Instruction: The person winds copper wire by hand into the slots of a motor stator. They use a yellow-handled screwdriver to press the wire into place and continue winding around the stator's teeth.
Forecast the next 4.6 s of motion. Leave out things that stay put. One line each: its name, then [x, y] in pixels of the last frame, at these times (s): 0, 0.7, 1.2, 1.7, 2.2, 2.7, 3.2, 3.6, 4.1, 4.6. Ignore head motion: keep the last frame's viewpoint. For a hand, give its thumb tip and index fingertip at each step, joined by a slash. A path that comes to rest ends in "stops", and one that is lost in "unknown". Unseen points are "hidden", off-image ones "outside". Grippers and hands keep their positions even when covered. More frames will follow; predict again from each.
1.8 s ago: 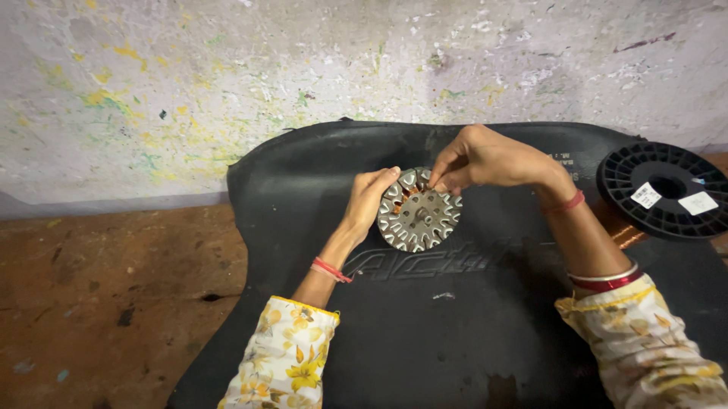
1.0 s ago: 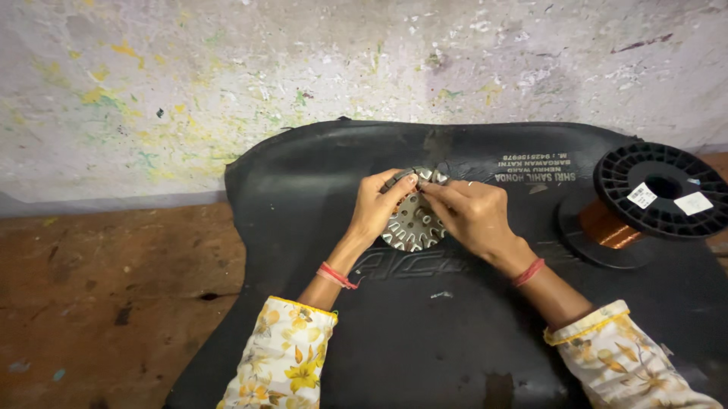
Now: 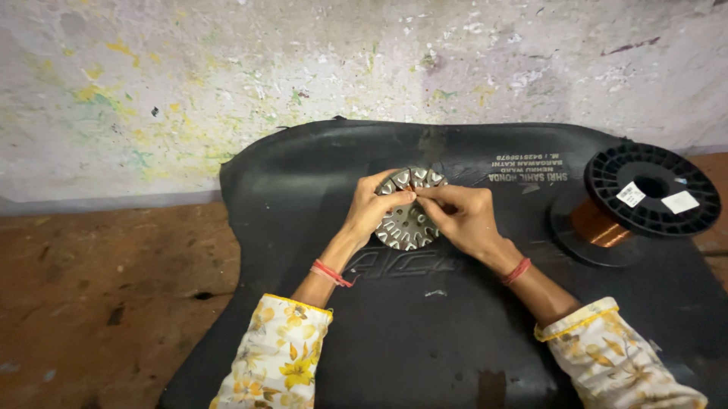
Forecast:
round metal motor stator with copper coils: [411, 209] [435, 209] [453, 212] [455, 212] [453, 214] [434, 211] [399, 213] [396, 214] [399, 215] [402, 215]
left hand: [410, 196]/[415, 180] [434, 213]/[432, 178] [451, 232]/[432, 183] [466, 235]/[446, 172] [449, 212]/[448, 185] [428, 194]/[427, 185] [393, 184]/[394, 188] [389, 185]/[393, 168] [382, 176]/[388, 175] [382, 186]/[391, 182]
right hand: [424, 201]/[422, 186] [457, 196]/[451, 192] [473, 195]/[462, 190] [477, 189]/[466, 188] [475, 191]/[464, 190] [453, 194]/[447, 187] [418, 192]/[412, 188] [418, 199]/[412, 197] [424, 203]/[421, 197] [415, 195]/[410, 184]

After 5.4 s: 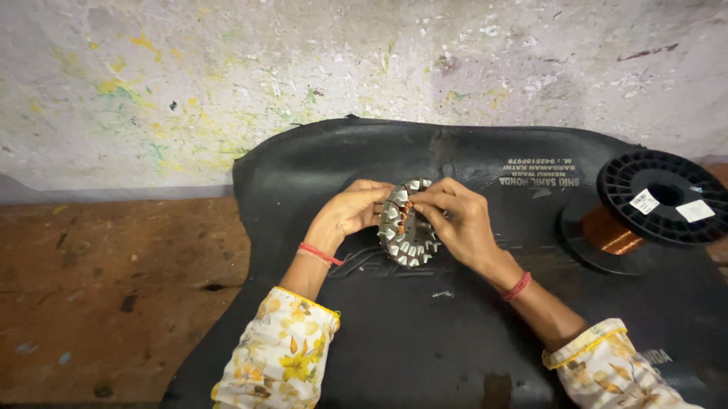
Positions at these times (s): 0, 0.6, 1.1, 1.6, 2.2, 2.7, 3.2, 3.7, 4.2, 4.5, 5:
round metal motor stator with copper coils: [409, 223] [408, 222] [409, 222] [411, 220] [446, 212] [474, 215] [472, 214] [472, 214] [477, 212] stops
left hand: [392, 190]/[402, 192] [389, 188]/[398, 189] [391, 192]/[400, 192] [393, 190]/[401, 188] [433, 201]/[437, 185] [462, 197]/[455, 172] [444, 201]/[451, 182] [448, 198]/[452, 186] [460, 217]/[458, 196] [459, 221]/[450, 200] [453, 194]/[453, 177]
right hand: [421, 208]/[414, 196] [423, 206]/[418, 192] [419, 207]/[418, 195] [418, 207]/[414, 192] [462, 191]/[455, 185] [492, 182]/[480, 181] [487, 184]/[476, 183] [489, 187]/[477, 186] [499, 165]/[487, 178] [503, 161]/[496, 180] [502, 173]/[498, 184]

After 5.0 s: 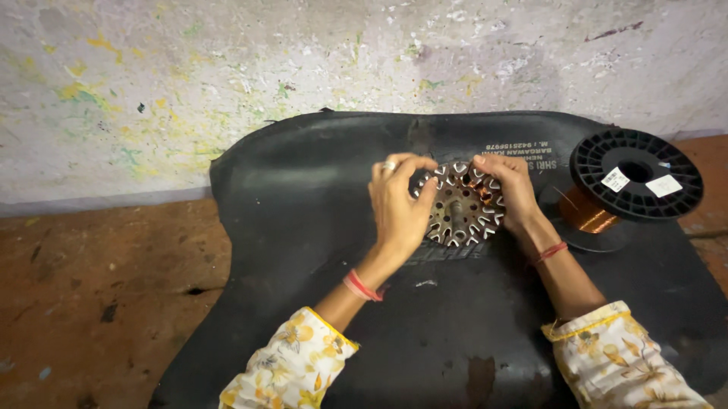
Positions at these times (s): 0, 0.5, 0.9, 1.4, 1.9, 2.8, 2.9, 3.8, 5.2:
left hand: [432, 185]/[431, 169] [452, 194]/[460, 164] [452, 192]/[459, 162] [454, 178]/[466, 167] [450, 180]/[456, 173] [445, 189]/[446, 177] stops

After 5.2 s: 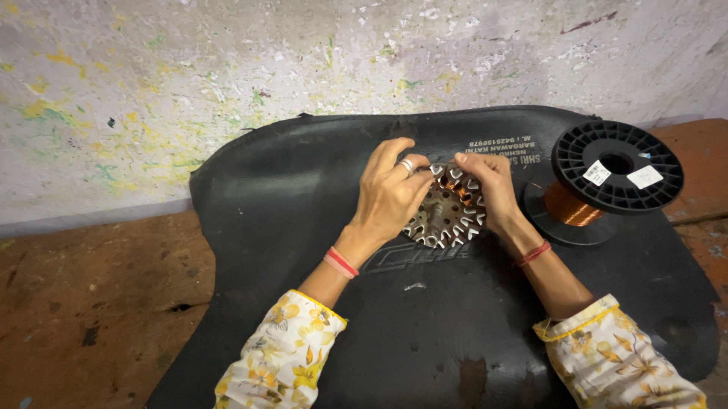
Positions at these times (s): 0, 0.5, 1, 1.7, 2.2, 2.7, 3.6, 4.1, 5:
left hand: [429, 182]/[428, 174] [430, 186]/[425, 179] [429, 184]/[427, 180] [439, 176]/[436, 164] [434, 199]/[429, 173] [428, 194]/[427, 185] [431, 201]/[436, 190] [427, 196]/[432, 186] [430, 203]/[432, 190]
right hand: [462, 158]/[450, 174] [460, 160]/[449, 176] [465, 158]/[450, 174] [462, 160]/[448, 175] [457, 161]/[445, 175] [460, 151]/[440, 172] [459, 160]/[447, 184] [493, 193]/[492, 217] unknown

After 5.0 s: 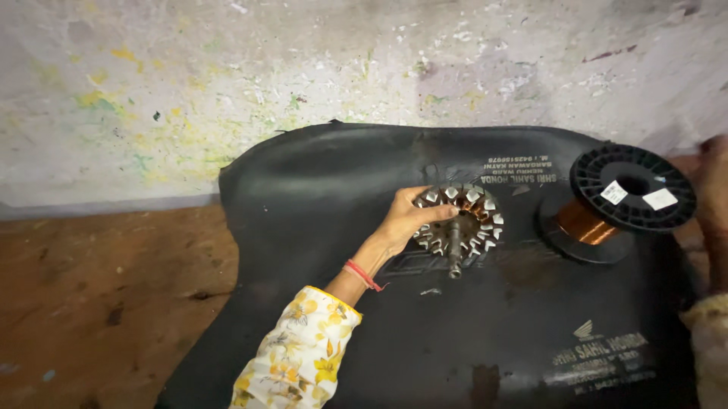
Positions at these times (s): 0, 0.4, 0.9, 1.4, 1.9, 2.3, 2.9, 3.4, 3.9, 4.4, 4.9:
yellow-handled screwdriver: hidden hidden [554, 131] [543, 143] [531, 135] [509, 121] [512, 117] [519, 118] [518, 120] [517, 119] [527, 121]

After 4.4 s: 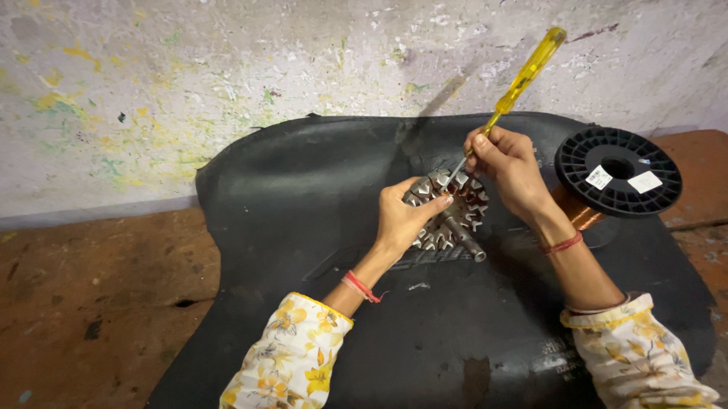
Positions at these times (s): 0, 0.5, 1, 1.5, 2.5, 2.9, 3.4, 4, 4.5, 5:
yellow-handled screwdriver: [504, 106] [515, 108] [510, 107] [546, 147] [529, 243] [503, 254] [503, 247] [543, 186] [551, 129] [548, 126]
left hand: [448, 200]/[444, 190] [447, 198]/[443, 189] [448, 201]/[447, 188] [435, 193]/[441, 193] [440, 196]/[441, 189] [440, 195]/[441, 190] [436, 193]/[437, 191] [432, 192]/[433, 186] [441, 200]/[443, 192] [443, 199]/[445, 193]
right hand: [478, 138]/[470, 148] [482, 140]/[472, 151] [484, 138]/[473, 150] [495, 169]/[483, 173] [481, 211]/[477, 210] [470, 220]/[464, 212] [470, 217]/[462, 200] [498, 178]/[496, 169] [526, 140]/[510, 161] [500, 144]/[491, 155]

